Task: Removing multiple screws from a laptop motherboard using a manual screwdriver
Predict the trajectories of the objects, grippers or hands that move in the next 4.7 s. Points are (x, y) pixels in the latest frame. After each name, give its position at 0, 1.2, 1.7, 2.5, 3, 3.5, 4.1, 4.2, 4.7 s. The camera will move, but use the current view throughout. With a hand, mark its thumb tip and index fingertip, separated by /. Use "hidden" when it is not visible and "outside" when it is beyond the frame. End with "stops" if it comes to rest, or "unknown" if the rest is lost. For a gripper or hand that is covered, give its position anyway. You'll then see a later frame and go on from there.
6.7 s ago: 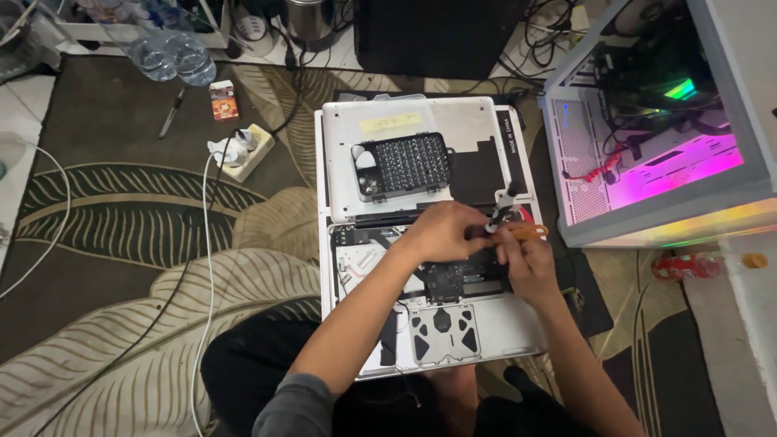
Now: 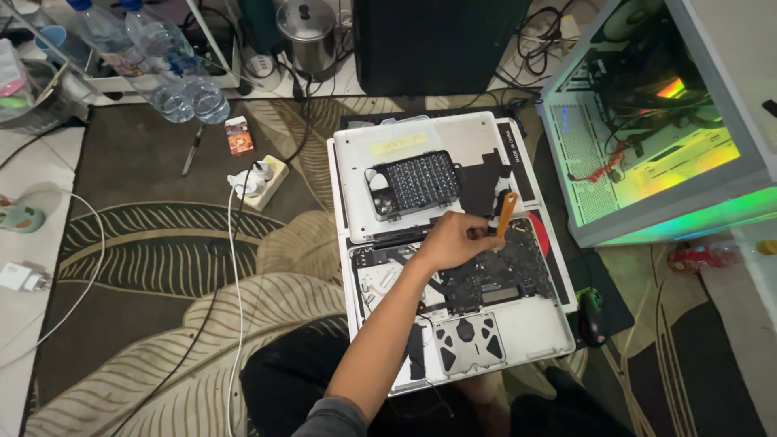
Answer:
orange-handled brush: (504, 220) (502, 220) (501, 219) (502, 218) (499, 210) (501, 215) (510, 236) stops
black and white strip-shaped laptop part: (500, 197) (498, 197) (497, 196) (497, 197) (492, 187) (495, 191) (478, 168) (473, 188) (458, 198)
left hand: (497, 245)/(484, 246) (494, 246)/(485, 244) (494, 243)/(486, 241) (495, 244)/(483, 242) (496, 240)/(481, 244) (489, 245)/(479, 246) (482, 215)/(478, 218) (478, 213)/(481, 209) (483, 219)/(483, 214)

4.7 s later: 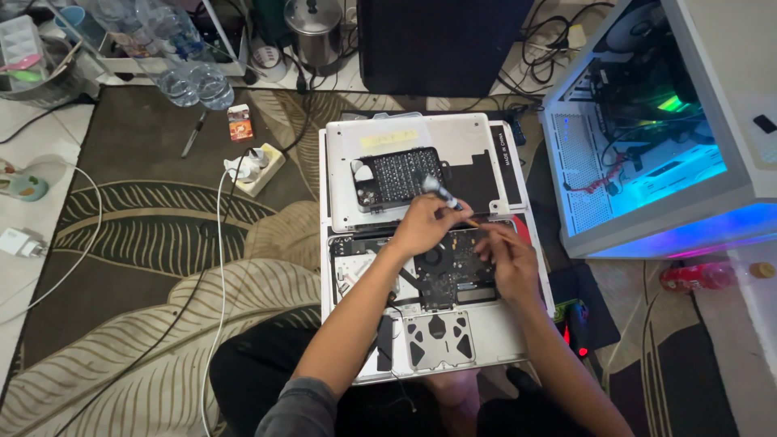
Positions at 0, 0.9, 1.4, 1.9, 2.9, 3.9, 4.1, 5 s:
orange-handled brush: (492, 231) (492, 234) (494, 234) (495, 239) (503, 246) stops
left hand: (466, 216)/(467, 212) (461, 230)/(459, 214) (457, 207)/(452, 216) (462, 206)/(453, 225) (458, 208)/(457, 215) stops
right hand: (492, 234)/(479, 228) (499, 231)/(481, 234) (496, 230)/(479, 234) (499, 229)/(481, 240) (502, 236)/(487, 248) (509, 236)/(490, 252) stops

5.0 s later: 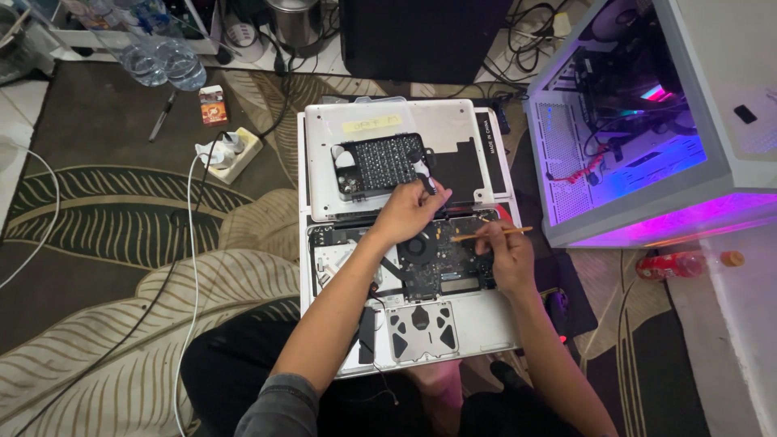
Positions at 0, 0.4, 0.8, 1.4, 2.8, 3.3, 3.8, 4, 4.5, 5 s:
orange-handled brush: (490, 234) (492, 238) (492, 235) (493, 237) (493, 236) (495, 234) (496, 237) (492, 236) (509, 230) (504, 230)
right hand: (495, 224)/(476, 238) (496, 225)/(478, 241) (495, 224)/(478, 238) (496, 224)/(478, 239) (497, 224)/(479, 240) (498, 223)/(480, 238) (499, 224)/(482, 240) (491, 225)/(477, 240) (507, 220)/(491, 231) (503, 222)/(488, 234)

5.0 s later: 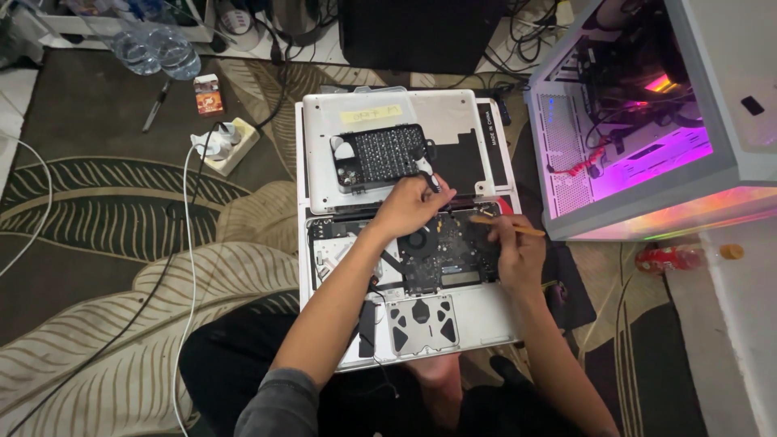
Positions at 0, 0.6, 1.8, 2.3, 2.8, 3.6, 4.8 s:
orange-handled brush: (506, 226) (528, 226) (525, 232) (525, 231) (528, 234) (525, 235) (524, 228)
right hand: (505, 218)/(490, 230) (534, 214)/(514, 229) (524, 218)/(508, 240) (529, 218)/(512, 235) (535, 218)/(510, 241) (528, 219)/(508, 240) (527, 219)/(508, 236)

